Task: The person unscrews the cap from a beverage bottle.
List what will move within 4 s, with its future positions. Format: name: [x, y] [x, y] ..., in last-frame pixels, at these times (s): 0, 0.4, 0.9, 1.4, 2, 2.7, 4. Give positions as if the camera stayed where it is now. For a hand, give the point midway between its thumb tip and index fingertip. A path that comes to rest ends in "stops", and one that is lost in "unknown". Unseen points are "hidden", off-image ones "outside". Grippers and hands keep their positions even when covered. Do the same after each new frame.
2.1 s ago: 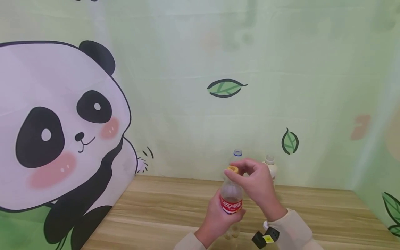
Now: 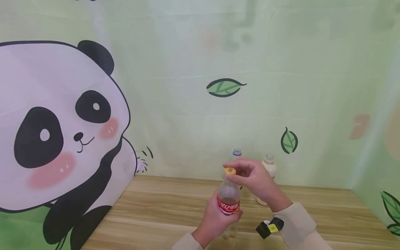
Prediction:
clear Coca-Cola bottle with red label: [229, 205] [228, 204] [228, 204] [223, 200] [213, 190] [206, 174] [205, 173]
yellow bottle cap: [230, 172] [230, 170] [229, 170] [229, 169] [226, 177] [212, 202] [205, 212]
left hand: [233, 194] [232, 193] [232, 193] [228, 190] [217, 181] [209, 169] [207, 170]
right hand: [221, 168] [223, 168] [221, 167] [222, 165] [218, 174] [207, 198] [201, 209]

